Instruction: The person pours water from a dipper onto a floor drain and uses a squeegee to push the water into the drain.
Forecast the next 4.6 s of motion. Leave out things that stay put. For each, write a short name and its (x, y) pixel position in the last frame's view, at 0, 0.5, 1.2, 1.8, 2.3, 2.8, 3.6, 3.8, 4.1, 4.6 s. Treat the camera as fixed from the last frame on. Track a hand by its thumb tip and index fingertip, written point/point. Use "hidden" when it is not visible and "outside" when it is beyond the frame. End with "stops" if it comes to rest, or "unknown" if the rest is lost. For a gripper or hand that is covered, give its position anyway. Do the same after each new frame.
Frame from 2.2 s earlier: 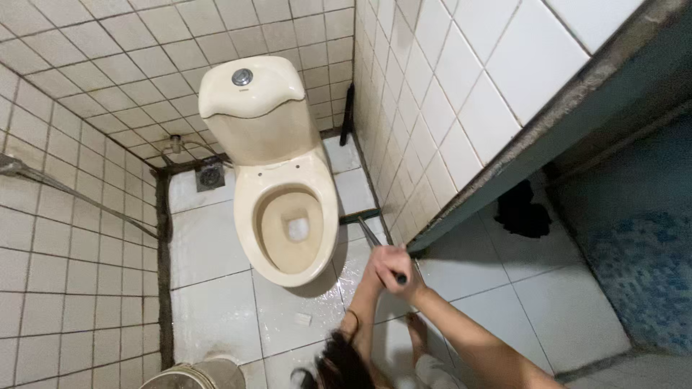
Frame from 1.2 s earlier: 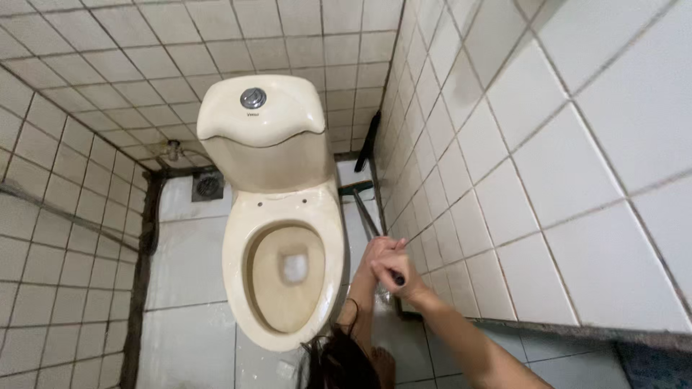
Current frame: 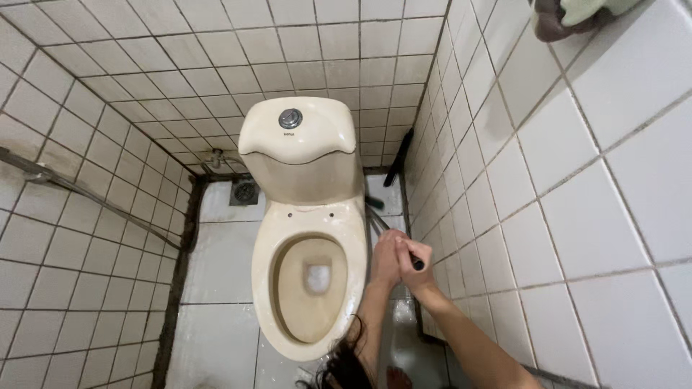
long-handled green floor squeegee: (382, 226) (399, 266) (388, 339) outside (370, 360) (373, 307) (392, 223) (387, 214) (384, 223) (385, 290)
left hand: (406, 243)/(405, 237) (425, 282)/(429, 280) (437, 371)/(433, 365) outside (406, 377)/(408, 374) (410, 332)/(403, 327) (440, 250)/(430, 267) (428, 245)/(416, 261) (428, 258)/(416, 267) (431, 309)/(427, 313)
right hand: (399, 240)/(398, 252) (426, 284)/(424, 276) (446, 366)/(440, 387) outside outside (384, 341)/(385, 349) (424, 254)/(420, 271) (407, 249)/(407, 264) (409, 258)/(407, 277) (412, 305)/(407, 311)

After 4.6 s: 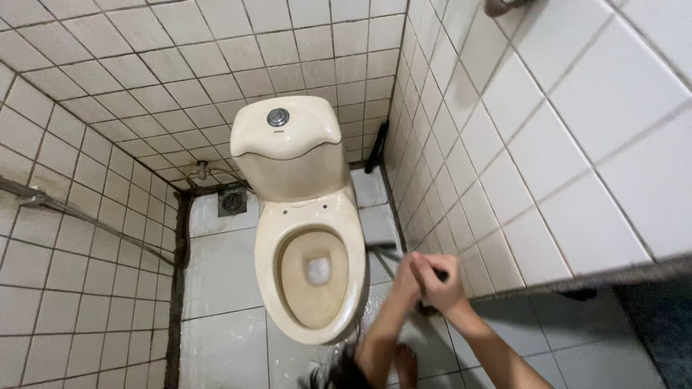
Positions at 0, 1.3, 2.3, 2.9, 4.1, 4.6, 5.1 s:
long-handled green floor squeegee: (394, 257) outside (474, 374) (419, 292) (404, 311) (408, 316) (440, 335)
left hand: (437, 270)/(434, 275) (423, 388)/(414, 388) (526, 378)/(516, 381) (463, 316)/(457, 314) (403, 356)/(403, 358) (413, 350)/(407, 338) (451, 347)/(445, 345)
right hand: (420, 261)/(416, 268) (428, 379)/outside outside (449, 348)/(462, 352) outside outside outside

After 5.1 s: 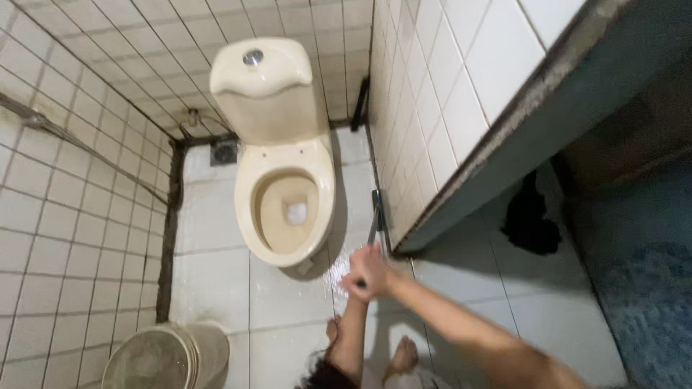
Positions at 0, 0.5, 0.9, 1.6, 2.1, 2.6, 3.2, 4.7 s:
long-handled green floor squeegee: (373, 231) (363, 188) (349, 135) (344, 115) (328, 118) (332, 114) (346, 189) (348, 177)
left hand: (387, 248)/(383, 248) (372, 218)/(376, 214) (344, 183)/(351, 179) (382, 153)/(377, 157) (361, 150)/(348, 159) (365, 141)/(359, 151) (377, 180)/(380, 197) (382, 184)/(388, 196)
right hand: (346, 281)/(357, 284) (346, 238)/(361, 239) (336, 182)/(350, 179) (374, 131)/(374, 149) (344, 132)/(345, 150) (349, 133)/(350, 146) (355, 194)/(370, 199) (373, 184)/(371, 186)

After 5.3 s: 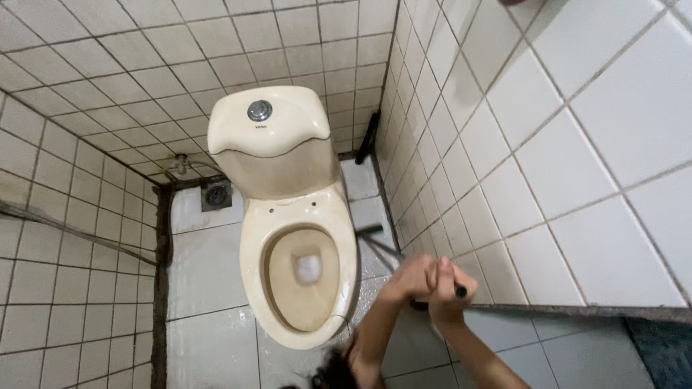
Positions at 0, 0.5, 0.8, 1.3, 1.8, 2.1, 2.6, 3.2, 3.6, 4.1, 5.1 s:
long-handled green floor squeegee: (389, 252) (378, 239) (375, 258) (398, 345) outside (350, 383) outside (245, 380) (216, 323) (192, 304) (147, 294)
left hand: (436, 277)/(430, 275) (419, 268)/(414, 265) (411, 294)/(406, 291) (460, 319)/(449, 316) (437, 358)/(431, 351) (428, 375)/(416, 370) (366, 384)/(360, 381) (294, 352)/(296, 361) (283, 297)/(285, 307) (250, 274)/(251, 270) (232, 287)/(227, 296)
right hand: (446, 264)/(439, 285) (408, 262)/(404, 279) (381, 308)/(387, 317) (454, 307)/(467, 326) outside outside outside outside (254, 335)/(268, 340) (225, 285)/(244, 291) (170, 317)/(188, 319)

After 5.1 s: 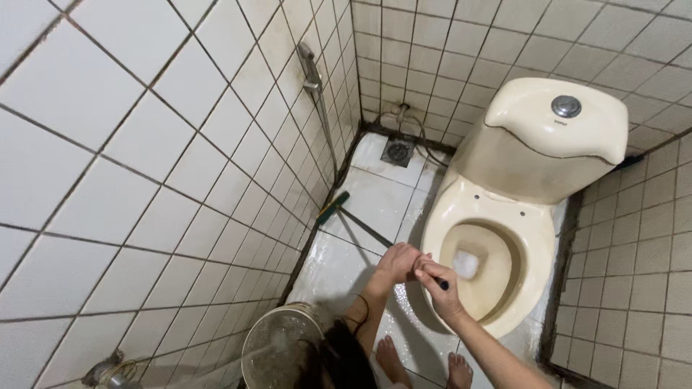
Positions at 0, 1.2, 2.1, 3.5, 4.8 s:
long-handled green floor squeegee: (371, 231) (384, 251) (436, 257) (413, 182) (398, 146)
left hand: (427, 265)/(416, 269) (434, 284)/(424, 291) (474, 271)/(467, 274) (444, 221)/(440, 231) (420, 177)/(406, 190)
right hand: (418, 273)/(426, 283) (418, 303)/(430, 309) (475, 273)/(464, 272) (416, 205)/(417, 216) (394, 181)/(401, 190)

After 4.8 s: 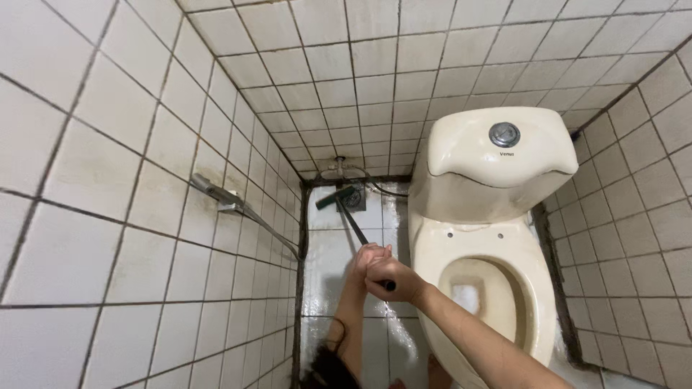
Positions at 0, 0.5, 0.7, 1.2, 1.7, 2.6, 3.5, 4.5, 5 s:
long-handled green floor squeegee: (358, 230) (369, 230) (367, 229) (375, 233) (384, 241) (376, 235) (378, 241) (332, 286) (279, 342)
left hand: (392, 249)/(384, 266) (400, 253)/(395, 264) (396, 261)/(398, 262) (411, 263)/(406, 271) (422, 282)/(423, 282) (405, 274)/(411, 273) (410, 274)/(415, 262) (320, 282)/(327, 270) (249, 295)/(260, 301)
right hand: (369, 279)/(381, 288) (374, 282)/(385, 292) (378, 290)/(388, 294) (386, 292)/(395, 301) (399, 309)/(410, 320) (384, 295)/(392, 302) (393, 285)/(398, 293) (274, 328)/(299, 329) (252, 353)/(231, 325)

